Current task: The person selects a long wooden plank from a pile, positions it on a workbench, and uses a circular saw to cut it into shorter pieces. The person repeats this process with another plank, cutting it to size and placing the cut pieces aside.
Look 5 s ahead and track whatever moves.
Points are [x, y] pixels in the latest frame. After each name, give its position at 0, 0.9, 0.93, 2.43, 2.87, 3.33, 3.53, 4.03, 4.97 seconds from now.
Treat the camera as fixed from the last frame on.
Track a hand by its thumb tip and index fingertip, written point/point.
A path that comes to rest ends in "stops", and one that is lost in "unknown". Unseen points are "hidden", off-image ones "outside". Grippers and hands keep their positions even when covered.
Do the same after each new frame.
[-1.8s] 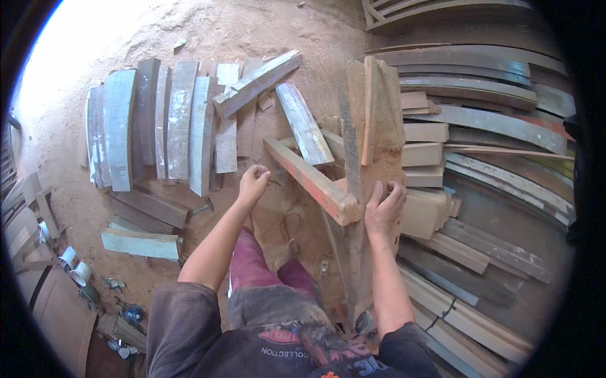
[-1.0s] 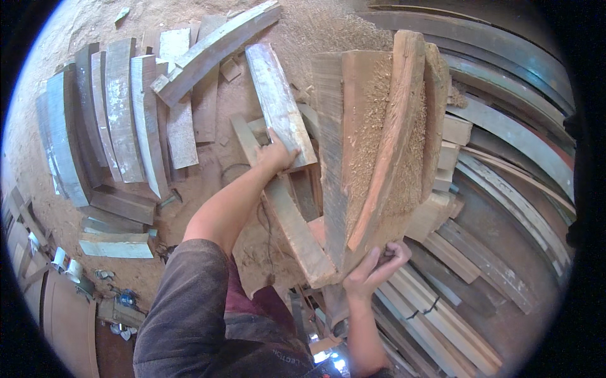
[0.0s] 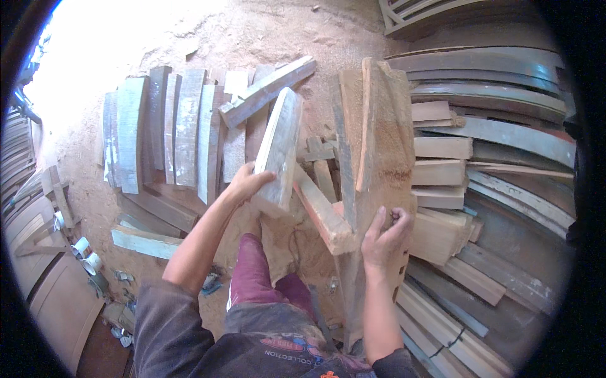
wooden plank with peeling light-blue paint: [280, 147] [366, 305] [367, 306] [356, 292] [356, 290] [349, 307] [347, 314] [352, 307] [363, 289]
left hand: [271, 177]/[267, 172] [344, 348]/[330, 328] [343, 348]/[331, 328] [326, 320]/[307, 298] [321, 313]/[307, 295] [313, 300]/[328, 300] [314, 298]/[334, 304] [317, 298]/[331, 293] [327, 331]/[316, 297]
right hand: [383, 209]/[396, 210] [359, 317]/[334, 298] [359, 317]/[334, 299] [342, 322]/[324, 305] [328, 321]/[321, 307] [314, 353]/[329, 338] [313, 358]/[332, 344] [312, 357]/[337, 340] [360, 336]/[356, 334]

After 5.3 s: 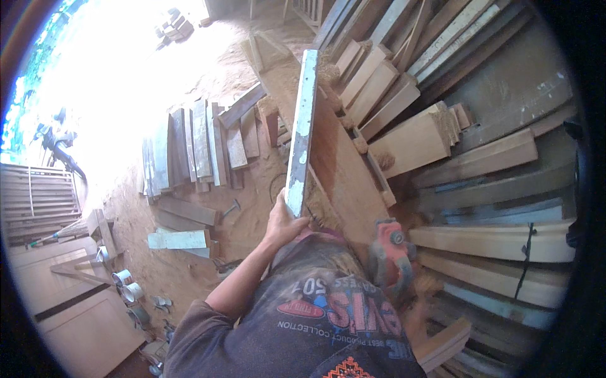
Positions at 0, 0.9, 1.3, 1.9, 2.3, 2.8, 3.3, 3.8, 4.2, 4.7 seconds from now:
wooden plank with peeling light-blue paint: [302, 132] [312, 129] [311, 131] [298, 138] [296, 140] [297, 138] [278, 130] [278, 128] [305, 133] [323, 144]
metal try square: hidden [371, 78] [299, 143] [294, 161] [289, 164] [387, 161] [444, 318] hidden hidden hidden
left hand: [307, 217]/[287, 189] [254, 208]/[248, 177] [259, 210]/[251, 178] [257, 207]/[233, 194] [259, 209]/[233, 201] [257, 204]/[242, 190] [240, 190]/[251, 194] [253, 195]/[248, 194] [286, 218]/[269, 201] [306, 231]/[299, 204]
right hand: [422, 296]/[416, 294] [381, 99]/[384, 113] [314, 146]/[333, 151] [307, 174]/[320, 179] [296, 183]/[309, 186] [389, 190]/[386, 201] [439, 319]/[434, 315] [411, 327]/[407, 326] [407, 319]/[413, 322] [412, 264]/[399, 262]

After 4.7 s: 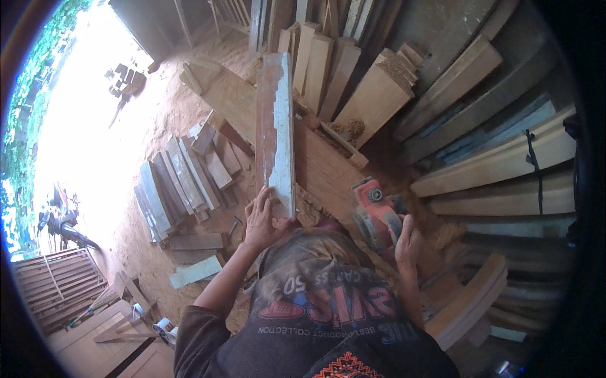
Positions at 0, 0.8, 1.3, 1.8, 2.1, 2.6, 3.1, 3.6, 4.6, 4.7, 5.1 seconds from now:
wooden plank with peeling light-blue paint: [276, 134] [271, 136] [249, 117] [242, 110] [247, 110] [264, 150] [266, 153] [287, 140] [276, 110] [277, 110] [271, 118]
red electric planer: [381, 215] [401, 234] hidden hidden hidden [400, 231] stops
left hand: [291, 219]/[276, 197] [267, 178]/[279, 185] [238, 141]/[275, 122] [226, 131]/[256, 108] [231, 133]/[264, 113] [270, 191]/[308, 182] [272, 192]/[307, 188] [304, 180]/[316, 191] [303, 153]/[302, 168] [301, 154]/[302, 169] [292, 161]/[296, 172]
right hand: [406, 215]/[394, 219] [417, 235]/[417, 237] [275, 197]/[291, 141] [250, 183]/[268, 125] [258, 185]/[275, 124] [307, 229]/[306, 196] [316, 228]/[313, 217] [334, 217]/[341, 185] [326, 165]/[320, 141] [335, 170]/[334, 144] [400, 230]/[411, 221]

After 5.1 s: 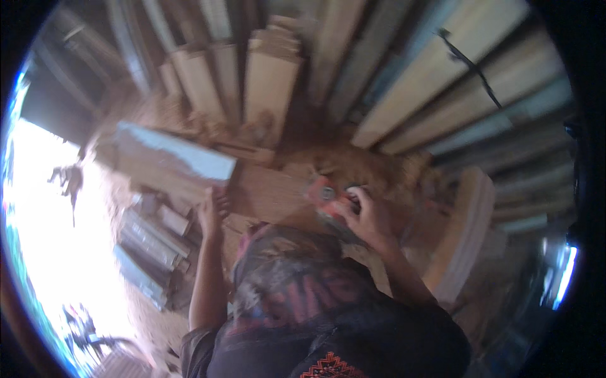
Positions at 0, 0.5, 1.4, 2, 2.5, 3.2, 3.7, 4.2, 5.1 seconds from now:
metal try square: hidden [423, 213] [424, 206] [464, 237] hidden hidden hidden hidden hidden
red electric planer: [336, 204] [351, 208] [387, 222] stops
left hand: [209, 188]/[222, 194] [203, 186]/[212, 190] [208, 185]/[218, 188] [204, 185]/[215, 188] [217, 182]/[229, 189] [233, 267]/[238, 270] [238, 292]/[244, 287] [300, 307]/[304, 303] [285, 319]/[288, 315]
right hand: [336, 204]/[347, 188] [350, 212]/[360, 205] [423, 228]/[427, 226] [471, 242]/[471, 243] [463, 214]/[462, 216] [419, 188]/[424, 202] [299, 152]/[305, 144] [261, 191]/[275, 186] [262, 211]/[269, 205]

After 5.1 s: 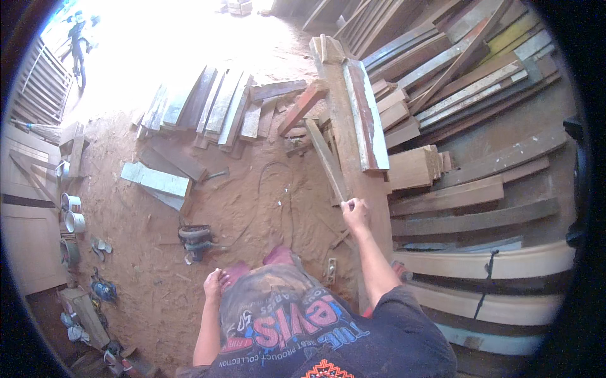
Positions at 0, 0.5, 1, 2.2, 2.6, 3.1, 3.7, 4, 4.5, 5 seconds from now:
blue circular saw with wooden guide: [196, 243] [196, 243] [196, 243] [196, 243] [196, 243] [196, 243] [196, 243] [198, 239] [222, 261] [245, 267]
left hand: [215, 268]/[218, 269] [183, 282]/[186, 283] [187, 272]/[189, 272] [195, 269]/[196, 271] [192, 272]/[194, 274] [202, 291]/[199, 290] [216, 309]/[204, 300] [215, 311]/[205, 305] [213, 305]/[202, 299] [200, 253]/[199, 252]
right hand: [341, 204]/[345, 208] [282, 292]/[287, 294] [258, 270]/[262, 273] [277, 274]/[277, 280] [284, 263]/[285, 268] [250, 281]/[255, 284] [220, 268]/[222, 261] [208, 257]/[208, 247] [216, 270]/[225, 266] [222, 274]/[232, 264]

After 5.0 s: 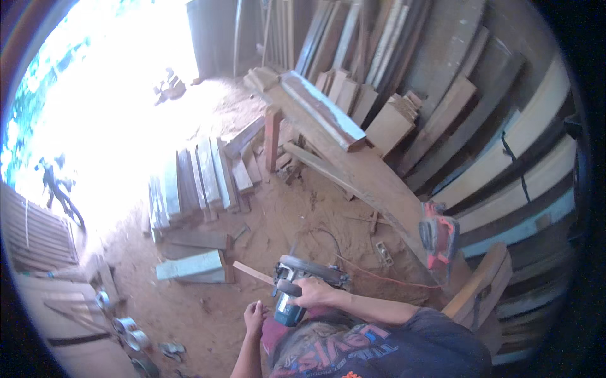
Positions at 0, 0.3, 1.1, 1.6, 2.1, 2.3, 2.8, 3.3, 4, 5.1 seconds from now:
wooden plank with peeling light-blue paint: [323, 109] [323, 109] [323, 109] [323, 109] [323, 109] [323, 109] [319, 109] [318, 104] [313, 103] [328, 94]
blue circular saw with wooden guide: [303, 286] [287, 275] [271, 230] [274, 210] [311, 197] [353, 159] [415, 141] [421, 151] [417, 150] [384, 145]
left hand: [261, 301]/[260, 302] [251, 268]/[243, 267] [241, 220]/[248, 231] [238, 202]/[251, 206] [261, 173]/[269, 185] [253, 149]/[260, 159] [357, 126]/[327, 115] [339, 134]/[310, 117] [327, 137]/[300, 124] [355, 134]/[345, 139]
right hand: [287, 303]/[292, 292] [275, 301]/[279, 284] [247, 262]/[255, 245] [259, 243]/[262, 226] [307, 202]/[312, 190] [344, 172]/[349, 164] [418, 164]/[425, 162] [425, 169]/[429, 170] [421, 167]/[425, 168] [379, 157]/[383, 145]

